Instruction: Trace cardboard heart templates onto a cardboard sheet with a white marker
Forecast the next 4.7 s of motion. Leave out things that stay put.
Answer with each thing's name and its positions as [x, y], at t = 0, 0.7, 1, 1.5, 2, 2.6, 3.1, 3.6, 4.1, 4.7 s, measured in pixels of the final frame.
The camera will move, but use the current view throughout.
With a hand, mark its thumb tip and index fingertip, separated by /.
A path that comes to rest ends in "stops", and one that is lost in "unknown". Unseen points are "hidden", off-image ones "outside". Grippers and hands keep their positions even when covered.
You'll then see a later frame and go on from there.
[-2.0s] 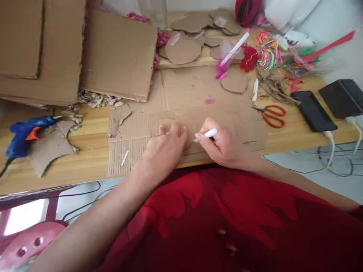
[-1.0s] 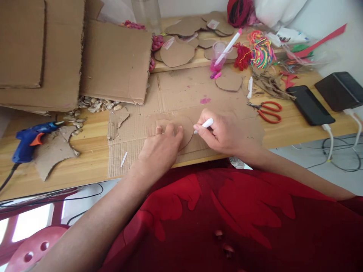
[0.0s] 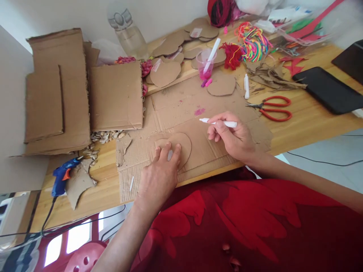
white marker: [218, 122] [211, 127] [194, 130] stops
left hand: [174, 162]/[178, 147] [170, 164]/[180, 146] [173, 163]/[181, 146] [171, 163]/[172, 153] [177, 171]/[171, 153] [178, 172]/[171, 152] [178, 172]/[170, 152] [178, 172]/[170, 152] stops
right hand: [217, 122]/[210, 124] [206, 132]/[201, 131] [190, 144]/[186, 136] [190, 148]/[184, 138] stops

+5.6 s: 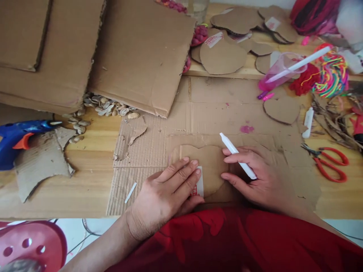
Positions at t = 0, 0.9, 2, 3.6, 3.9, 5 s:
white marker: [238, 156] [237, 156] [269, 153] [259, 151] [255, 148] [246, 141]
left hand: [201, 196]/[200, 172] [197, 194]/[200, 171] [194, 193]/[202, 173] [191, 186]/[203, 173] [189, 186]/[203, 173] [193, 188]/[203, 172]
right hand: [225, 172]/[226, 160] [225, 172]/[226, 161] [266, 152]/[251, 151] [243, 157]/[231, 149] unknown

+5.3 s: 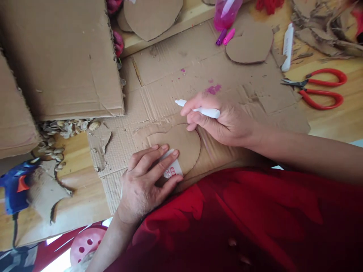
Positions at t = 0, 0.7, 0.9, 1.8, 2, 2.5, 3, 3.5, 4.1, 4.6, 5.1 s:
white marker: [198, 108] [197, 110] [196, 110] [195, 110] [195, 109] [192, 113] [236, 132] [225, 138] [221, 165] [218, 171] [220, 168]
left hand: [178, 174]/[176, 154] [171, 169]/[175, 154] [171, 169]/[177, 154] [150, 146]/[169, 139] [151, 145]/[171, 136] [173, 146]/[188, 135] [174, 146]/[189, 134] [177, 149]/[191, 141] [182, 154]/[191, 141] [181, 152]/[190, 140] [181, 151]/[191, 140]
right hand: [190, 117]/[183, 120] [189, 117]/[184, 117] [188, 118]/[183, 115] [186, 115]/[183, 111] [187, 116]/[184, 111] [184, 121]/[182, 116] [226, 132]/[216, 132] [212, 140]/[216, 141] [208, 167]/[214, 168] [205, 170]/[212, 172] [206, 166]/[215, 167]

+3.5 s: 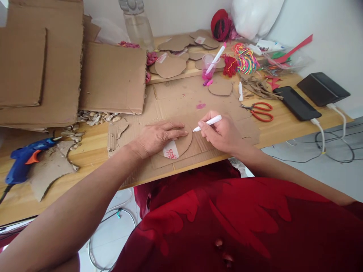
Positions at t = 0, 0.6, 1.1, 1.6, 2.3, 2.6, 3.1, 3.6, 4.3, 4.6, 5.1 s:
white marker: [207, 124] [205, 138] [203, 142] [204, 140] [191, 154] [193, 154] [189, 156] [194, 150] [190, 156] [191, 159] [204, 128]
right hand: [199, 123]/[202, 128] [196, 139]/[201, 144] [195, 141]/[199, 145] [195, 138]/[201, 143] [182, 156]/[187, 159] [184, 157]/[188, 159] [181, 159]/[186, 160] [183, 155]/[188, 157] [181, 159]/[185, 160] [184, 161]/[187, 161] [195, 131]/[201, 135]

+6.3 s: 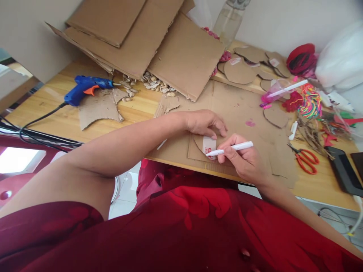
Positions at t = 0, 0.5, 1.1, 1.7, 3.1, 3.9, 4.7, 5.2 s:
white marker: [230, 149] [223, 149] [203, 137] [213, 155] [233, 164] [218, 159] [208, 148] [216, 153]
right hand: [224, 149]/[223, 154] [214, 152]/[214, 155] [192, 138]/[198, 144] [201, 156]/[207, 159] [220, 165]/[223, 168] [206, 160]/[211, 164] [197, 147]/[202, 152] [203, 151]/[209, 156]

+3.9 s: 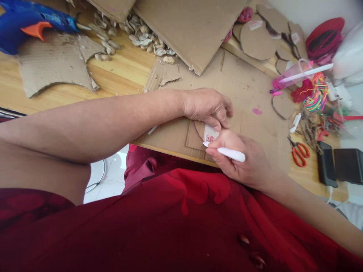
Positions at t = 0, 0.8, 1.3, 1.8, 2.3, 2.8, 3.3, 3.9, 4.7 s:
white marker: [225, 151] [215, 137] [224, 144] [219, 134] [251, 152] [264, 123] [243, 117] [228, 116] [227, 124]
cardboard heart template with red-printed label: [217, 126] [216, 126] [217, 125] [216, 126] [217, 128] [218, 126] [217, 126] [205, 128] [197, 129]
left hand: [220, 129]/[227, 129] [216, 125]/[222, 129] [220, 127]/[224, 130] [220, 128]/[221, 127] [217, 130]/[228, 130] [233, 59]/[225, 72] [218, 84]/[222, 86] [215, 82]/[220, 84] [219, 91]/[211, 99]
right hand: [210, 152]/[215, 156] [201, 135]/[206, 142] [208, 140]/[214, 147] [204, 133]/[211, 140] [235, 151]/[238, 158] [233, 141]/[243, 125] [219, 151]/[227, 126] [209, 152]/[220, 126] [211, 149]/[216, 136]

